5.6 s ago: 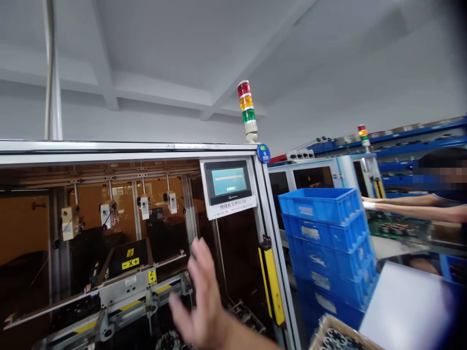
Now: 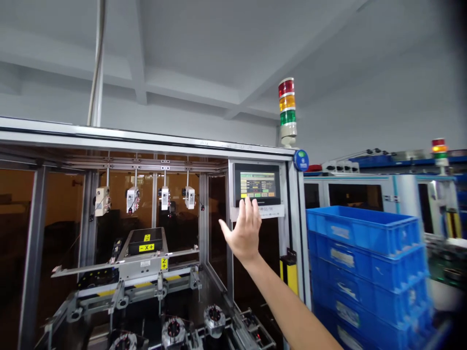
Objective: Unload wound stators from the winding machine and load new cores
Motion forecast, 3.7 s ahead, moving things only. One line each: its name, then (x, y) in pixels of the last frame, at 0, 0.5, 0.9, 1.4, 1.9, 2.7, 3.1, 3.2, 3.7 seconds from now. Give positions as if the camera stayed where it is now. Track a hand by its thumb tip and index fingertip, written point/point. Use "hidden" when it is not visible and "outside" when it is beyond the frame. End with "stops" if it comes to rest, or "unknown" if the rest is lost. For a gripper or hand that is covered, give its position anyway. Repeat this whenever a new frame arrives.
right hand: (222, 219)/(241, 202) outside outside outside outside outside outside outside outside

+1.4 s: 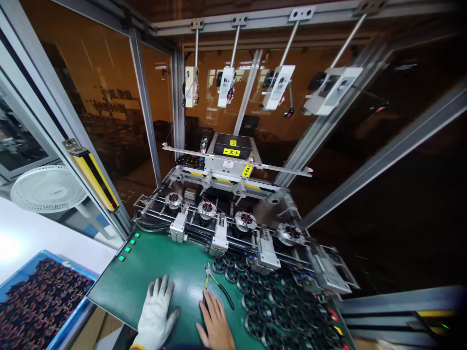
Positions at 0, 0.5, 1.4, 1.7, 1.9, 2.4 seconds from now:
cutting pliers with yellow-black handles: (212, 282) (212, 282) (212, 282) (212, 282) (212, 282) (202, 298)
right hand: (205, 321)/(200, 301) (209, 312)/(212, 291) (206, 320)/(208, 297) (206, 322)/(208, 299) (206, 323)/(208, 299) (213, 317)/(207, 291)

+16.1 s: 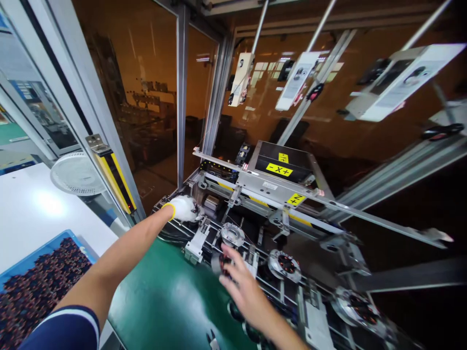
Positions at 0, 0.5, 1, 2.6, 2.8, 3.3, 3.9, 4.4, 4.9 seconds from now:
copper-wound stator: (194, 208) (159, 306) stops
copper-wound stator: (223, 263) (175, 313) stops
copper-wound stator: (286, 263) (286, 263) (286, 263) hidden (133, 327) (148, 328) stops
copper-wound stator: (362, 310) (362, 310) (362, 310) outside outside (173, 340) stops
black unwound stator core: hidden hidden hidden hidden hidden outside outside (193, 349) (196, 207)
left hand: (199, 219)/(193, 215) (160, 325)/(161, 304) (206, 298)/(209, 264) unknown
right hand: (222, 277)/(216, 273) (180, 324)/(175, 317) outside/(312, 321) outside outside outside outside outside (194, 211)/(193, 209)

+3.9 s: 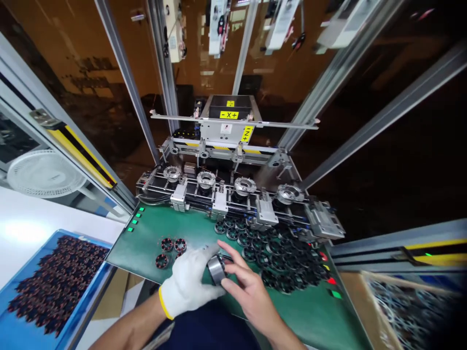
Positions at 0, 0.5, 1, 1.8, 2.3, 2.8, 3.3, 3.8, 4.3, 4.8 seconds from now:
black unwound stator core: (217, 269) (192, 248) (174, 169) stops
black unwound stator core: hidden hidden hidden hidden hidden hidden (253, 253) (231, 226) (207, 171) (206, 174)
left hand: (224, 284)/(217, 247) (191, 270)/(177, 236) (163, 256)/(157, 241) (163, 255)/(156, 237) (164, 256)/(157, 238) (161, 253)/(156, 241) (157, 251)/(151, 240) (161, 255)/(155, 244) stops
right hand: (221, 279)/(217, 279) (189, 244)/(196, 253) (173, 171)/(171, 170) (172, 173)/(174, 172) (176, 176)/(173, 174) (175, 246)/(168, 237) (252, 262)/(248, 255) (238, 225)/(227, 228) (209, 178)/(207, 178) (208, 179)/(207, 179)

